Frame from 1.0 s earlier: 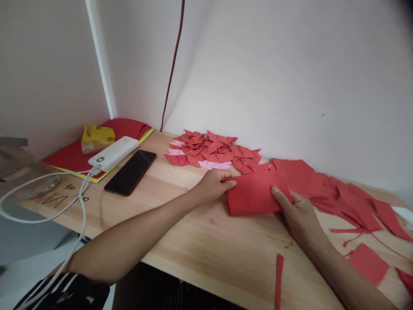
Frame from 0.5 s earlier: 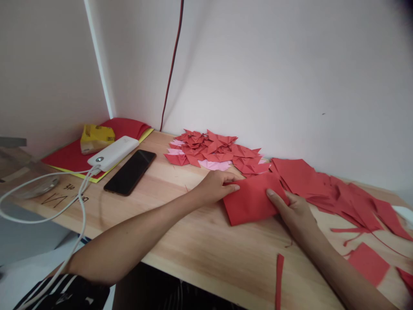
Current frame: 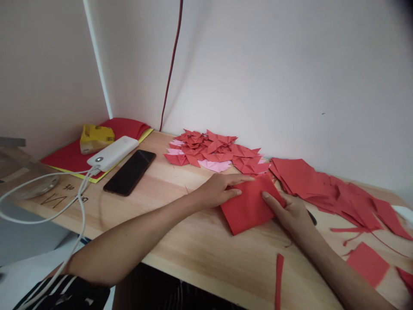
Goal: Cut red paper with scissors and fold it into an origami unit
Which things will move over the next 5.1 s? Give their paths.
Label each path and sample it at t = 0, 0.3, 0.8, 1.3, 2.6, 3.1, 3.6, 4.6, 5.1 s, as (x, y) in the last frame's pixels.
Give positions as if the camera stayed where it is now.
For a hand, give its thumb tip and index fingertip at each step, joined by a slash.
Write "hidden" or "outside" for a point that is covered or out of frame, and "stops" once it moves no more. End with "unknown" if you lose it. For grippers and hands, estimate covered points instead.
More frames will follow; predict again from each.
left hand: (241, 193)/(255, 181) (242, 198)/(255, 197) (240, 200)/(252, 202) (237, 198)/(251, 200) (233, 197)/(247, 198) stops
right hand: (263, 194)/(263, 205) (261, 195)/(262, 206) (260, 196)/(261, 207) (261, 195)/(261, 205) (260, 196)/(259, 204) (260, 196)/(257, 202) stops

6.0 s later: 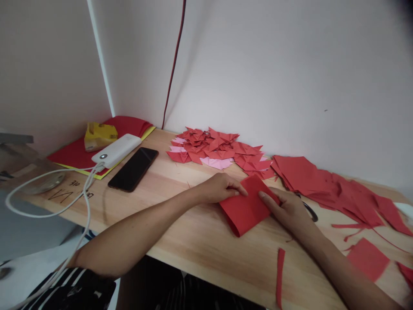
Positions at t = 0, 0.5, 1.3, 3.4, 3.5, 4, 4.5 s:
folded red paper sheet: (247, 205) (248, 204) (250, 203) (253, 195) (253, 195) (253, 192) (243, 197)
left hand: (235, 193)/(247, 196) (236, 193)/(249, 194) (240, 194)/(253, 174) (238, 184)/(254, 180) (238, 184)/(253, 180) (237, 182)/(252, 178) (232, 183)/(249, 182)
right hand: (261, 193)/(256, 198) (261, 192)/(258, 198) (264, 191)/(260, 197) (278, 183)/(278, 198) (276, 183)/(279, 196) (276, 184)/(272, 179) (266, 194)/(259, 186)

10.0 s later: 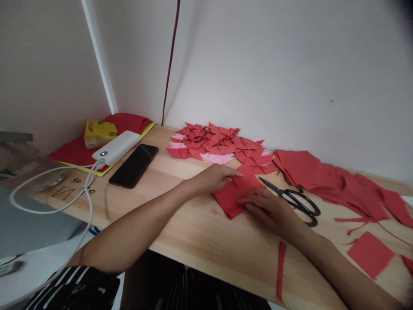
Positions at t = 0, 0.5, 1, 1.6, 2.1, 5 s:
folded red paper sheet: (237, 192) (237, 193) (238, 193) (237, 193) (238, 191) (215, 133)
black scissors: (288, 196) (288, 196) (288, 196) (288, 196) (288, 196) (273, 189)
left hand: (227, 179)/(243, 177) (227, 180)/(243, 178) (228, 180)/(242, 177) (227, 180)/(244, 179) (226, 179)/(241, 177) (209, 140)/(210, 129)
right hand: (249, 205)/(239, 204) (249, 205)/(240, 204) (250, 206)/(239, 204) (250, 205)/(240, 204) (250, 205)/(239, 203) (263, 193)/(264, 195)

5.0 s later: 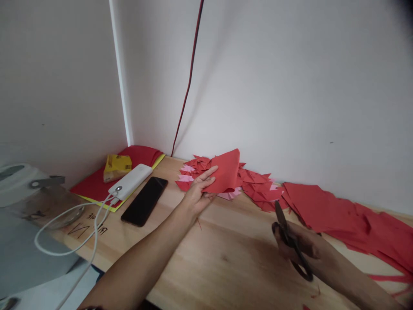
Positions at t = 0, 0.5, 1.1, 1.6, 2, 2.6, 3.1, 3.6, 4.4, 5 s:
folded red paper sheet: (223, 172) (211, 163) (211, 163) (216, 164) (217, 165) (217, 164) (220, 166) stops
black scissors: (288, 236) (242, 212) (243, 205) (247, 199) (249, 201) (249, 203) (256, 201) (258, 202) stops
left hand: (217, 179)/(218, 167) (205, 170)/(202, 159) (205, 168)/(201, 158) (212, 171)/(206, 160) (212, 170)/(206, 159) (211, 170)/(206, 158) (215, 172)/(210, 160) (214, 172)/(209, 160) (219, 173)/(214, 161) (219, 172)/(214, 160)
right hand: (277, 243)/(279, 243) (254, 210)/(228, 233) (252, 199)/(227, 219) (258, 193)/(229, 210) (261, 194)/(235, 217) (257, 195)/(234, 219) (264, 193)/(238, 216) (263, 194)/(241, 219) (265, 191)/(241, 213) (264, 196)/(243, 217)

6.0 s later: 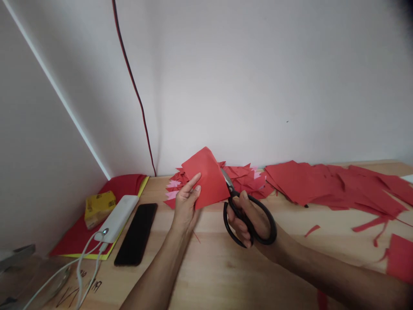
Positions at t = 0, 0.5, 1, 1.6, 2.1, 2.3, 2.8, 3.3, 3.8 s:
folded red paper sheet: (205, 177) (206, 177) (208, 179) (211, 181) (211, 181) (213, 180) (215, 182) stops
black scissors: (237, 201) (237, 200) (239, 196) (240, 198) (239, 198) (240, 194) (242, 195) (240, 194) (244, 191)
left hand: (203, 186)/(199, 174) (203, 186)/(199, 175) (206, 187)/(202, 176) (207, 188)/(203, 176) (208, 189)/(204, 177) (211, 190)/(207, 178) (213, 192)/(210, 179) (213, 191)/(209, 179) (216, 194)/(213, 181)
right hand: (242, 193)/(229, 219) (242, 190)/(224, 216) (243, 184)/(228, 214) (245, 187)/(231, 215) (244, 185)/(228, 215) (246, 185)/(230, 216) (247, 186)/(231, 211) (244, 183)/(232, 214) (249, 177)/(237, 208)

